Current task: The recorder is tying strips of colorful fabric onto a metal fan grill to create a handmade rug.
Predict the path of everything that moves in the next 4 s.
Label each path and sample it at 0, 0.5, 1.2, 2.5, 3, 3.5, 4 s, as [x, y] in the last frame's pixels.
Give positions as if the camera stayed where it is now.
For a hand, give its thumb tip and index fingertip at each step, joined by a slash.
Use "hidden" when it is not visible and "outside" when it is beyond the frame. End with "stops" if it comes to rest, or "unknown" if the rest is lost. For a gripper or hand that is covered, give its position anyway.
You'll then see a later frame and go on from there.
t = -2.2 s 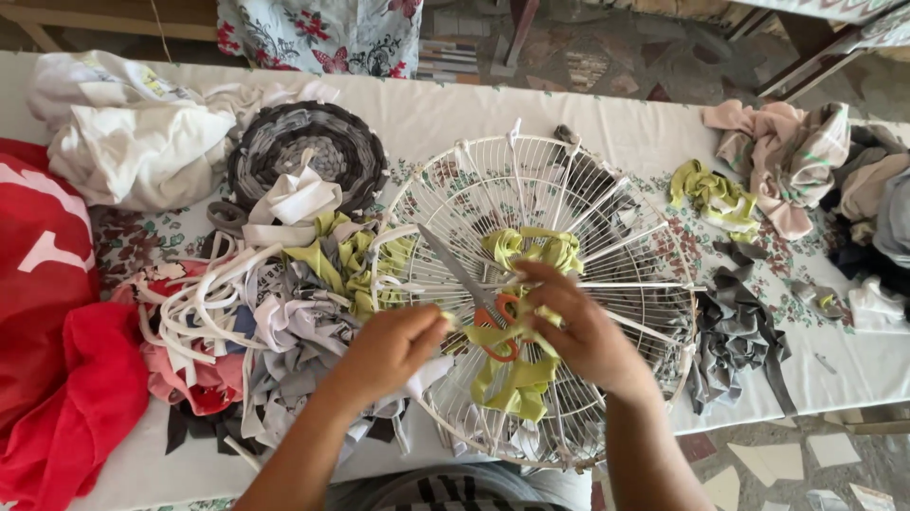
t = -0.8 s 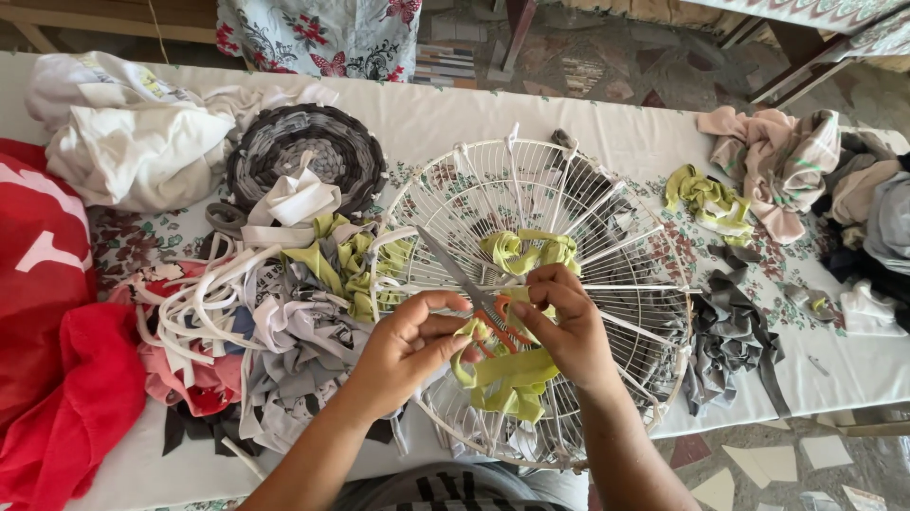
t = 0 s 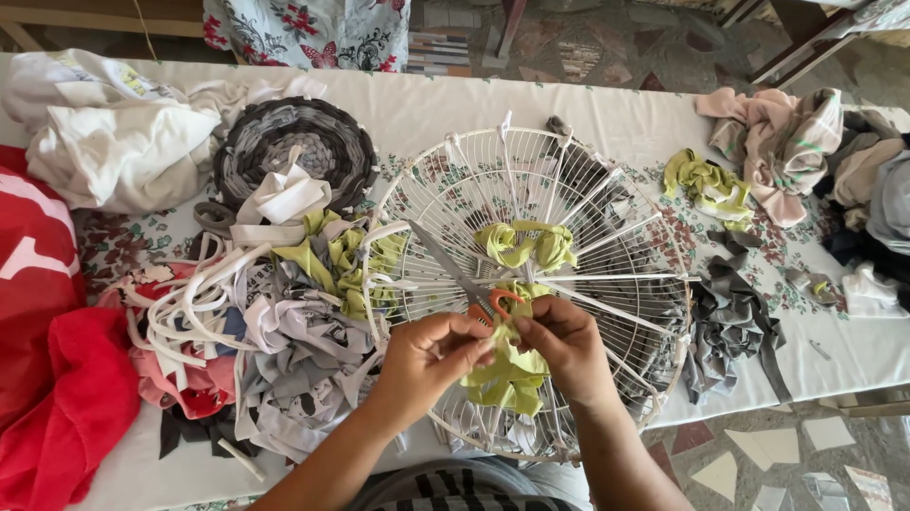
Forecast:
long lime-green fabric strip: [506, 358] [504, 354] [508, 342] [502, 349] [502, 355] [495, 360] [487, 361]
left hand: [486, 353]/[491, 338] [491, 351]/[497, 332] [488, 360]/[483, 356] [474, 330]/[489, 294] [489, 343]/[495, 327] [484, 351]/[490, 327] [475, 333]/[478, 324]
right hand: [521, 327]/[517, 323] [506, 335]/[496, 328] [516, 321]/[508, 321] [514, 332]/[510, 334] [506, 334]/[497, 325] [495, 344]/[491, 346] [477, 355]/[481, 349]

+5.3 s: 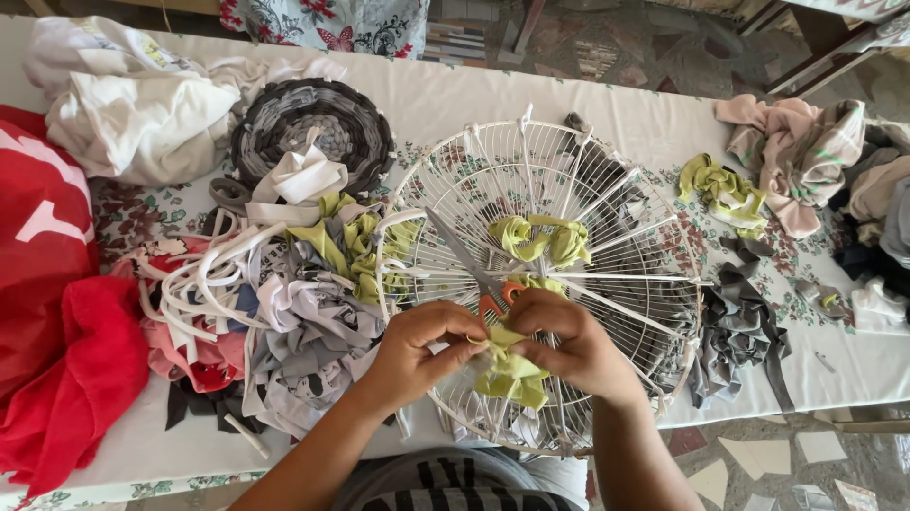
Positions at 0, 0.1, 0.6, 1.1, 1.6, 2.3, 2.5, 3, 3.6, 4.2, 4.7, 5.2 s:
long lime-green fabric strip: [506, 358] [508, 354] [499, 364] [508, 346] [507, 338] [506, 350] [507, 351] [520, 342] [504, 355] [443, 264] [475, 299] [454, 320]
left hand: [477, 346]/[486, 337] [476, 342]/[481, 335] [475, 339]/[478, 333] [469, 328]/[472, 318] [464, 338]/[470, 333] [480, 342]/[487, 338] [487, 328]/[504, 356] [491, 375]/[460, 401] [490, 355]/[492, 323] [362, 256]/[372, 282] [443, 306]/[456, 310] [397, 318]/[399, 278]
right hand: [509, 351]/[513, 348] [535, 341]/[536, 347] [504, 340]/[500, 339] [530, 315]/[537, 255] [594, 249]/[580, 263] [512, 315]/[506, 320] [509, 311]/[508, 316] [565, 261]/[577, 299] [515, 288]/[549, 316] [591, 263]/[582, 272] [548, 306]/[538, 291] [538, 301]/[527, 290]

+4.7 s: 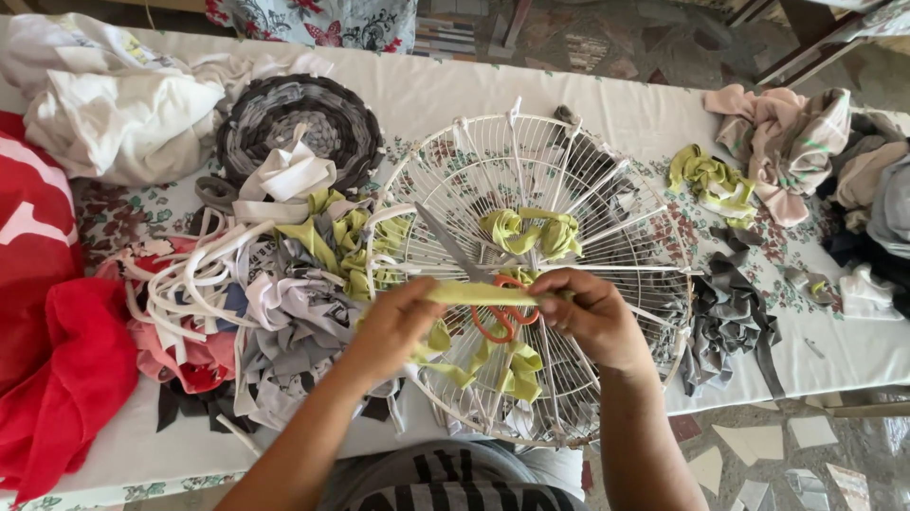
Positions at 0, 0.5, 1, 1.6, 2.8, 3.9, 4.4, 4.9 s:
orange-handled scissors: [475, 273] [475, 273] [475, 273] [475, 273] [493, 313] [477, 329] [478, 327] [486, 272]
long lime-green fabric strip: [469, 294] [448, 316] [480, 327] [479, 345] [412, 325] [415, 333] [415, 334] [432, 338]
left hand: [437, 302]/[450, 305] [392, 315]/[392, 275] [464, 333]/[472, 349] [491, 340]/[490, 313] [406, 277]/[409, 271] [417, 292]/[422, 293] [410, 290]/[415, 291] [434, 305]/[444, 296]
right hand: [542, 301]/[532, 286] [532, 296]/[521, 284] [518, 310]/[504, 304] [498, 325]/[498, 323] [497, 356]/[490, 295] [488, 383]/[474, 321] [493, 370]/[481, 328] [503, 308]/[511, 287]

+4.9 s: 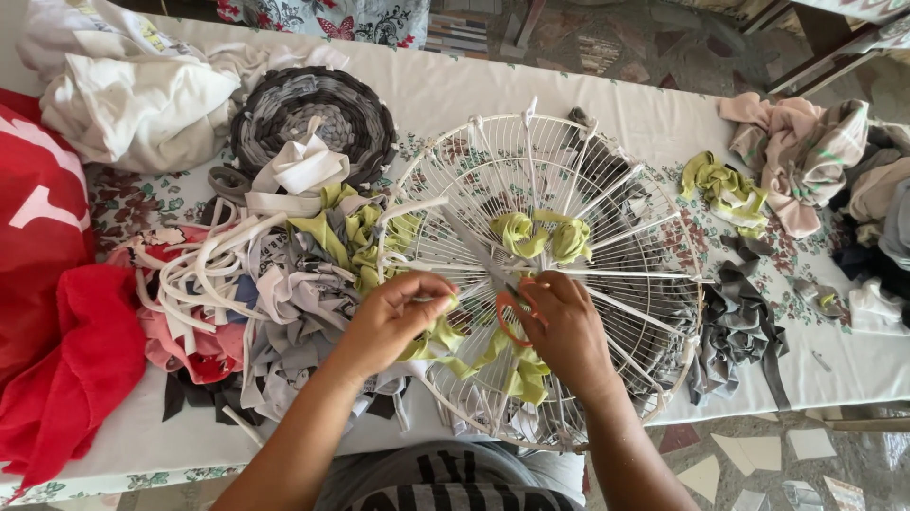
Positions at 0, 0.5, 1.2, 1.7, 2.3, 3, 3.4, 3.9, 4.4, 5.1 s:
long lime-green fabric strip: [441, 339] [521, 287] [477, 309] [485, 340] [535, 358] [532, 283] [472, 347] [547, 267] [519, 303] [521, 337]
left hand: [444, 306]/[454, 297] [448, 325]/[460, 335] [441, 304]/[440, 336] [451, 307]/[470, 341] [493, 365]/[482, 371] [380, 302]/[387, 322] [420, 284]/[430, 309] [397, 297]/[398, 323] [460, 296]/[457, 329] [480, 344]/[474, 369]
right hand: [512, 310]/[520, 290] [656, 236]/[641, 235] [529, 300]/[499, 322] [492, 354]/[479, 319] [575, 304]/[584, 329] [726, 257]/[724, 271] [527, 323]/[531, 268] [709, 232]/[699, 251] [494, 326]/[485, 345] [503, 349]/[510, 354]

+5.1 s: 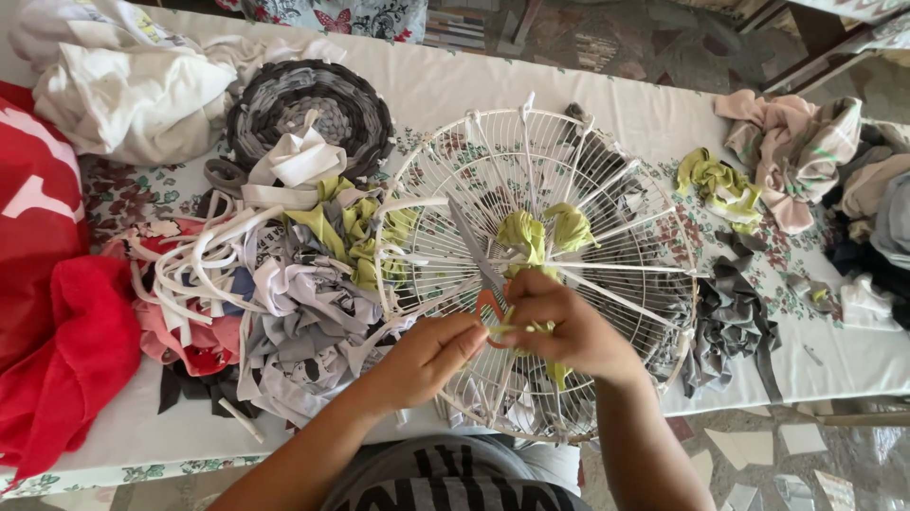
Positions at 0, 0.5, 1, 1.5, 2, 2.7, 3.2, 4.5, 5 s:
long lime-green fabric strip: [520, 332] [521, 338] [532, 338] [530, 341] [540, 315] [557, 313] [529, 341] [506, 324] [493, 323]
left hand: [479, 339]/[472, 363] [471, 350]/[459, 373] [473, 346]/[470, 370] [505, 361]/[506, 388] [480, 347]/[450, 371] [509, 354]/[480, 350] [461, 350]/[480, 361] [472, 336]/[475, 339] [454, 321]/[464, 308]
right hand: [502, 344]/[509, 349] [510, 360]/[510, 338] [542, 304]/[549, 301] [581, 257]/[596, 295] [486, 357]/[503, 363] [492, 361]/[490, 359] [549, 314]/[542, 325] [497, 347]/[503, 357] [486, 359]/[490, 363]

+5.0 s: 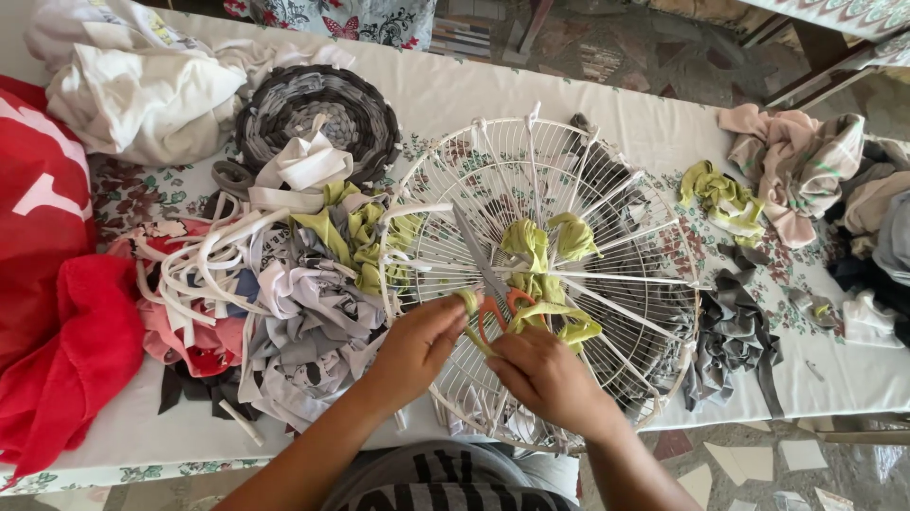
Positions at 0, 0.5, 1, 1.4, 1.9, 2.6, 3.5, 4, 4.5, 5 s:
long lime-green fabric strip: [500, 326] [487, 314] [492, 343] [512, 353] [483, 326] [512, 345] [485, 340] [486, 339] [464, 319] [497, 375]
left hand: [462, 324]/[472, 311] [474, 330]/[499, 304] [483, 365]/[503, 351] [499, 376]/[520, 361] [473, 340]/[495, 322] [490, 373]/[502, 371] [473, 343]/[493, 363] [473, 373]/[479, 363] [446, 325]/[484, 316] [489, 384]/[507, 395]
right hand: [493, 363]/[496, 367] [486, 354]/[497, 367] [502, 349]/[508, 367] [529, 337]/[528, 352] [505, 364]/[515, 380] [532, 360]/[513, 364] [506, 333]/[505, 326] [500, 366]/[498, 364] [490, 339]/[496, 358] [501, 359]/[513, 355]

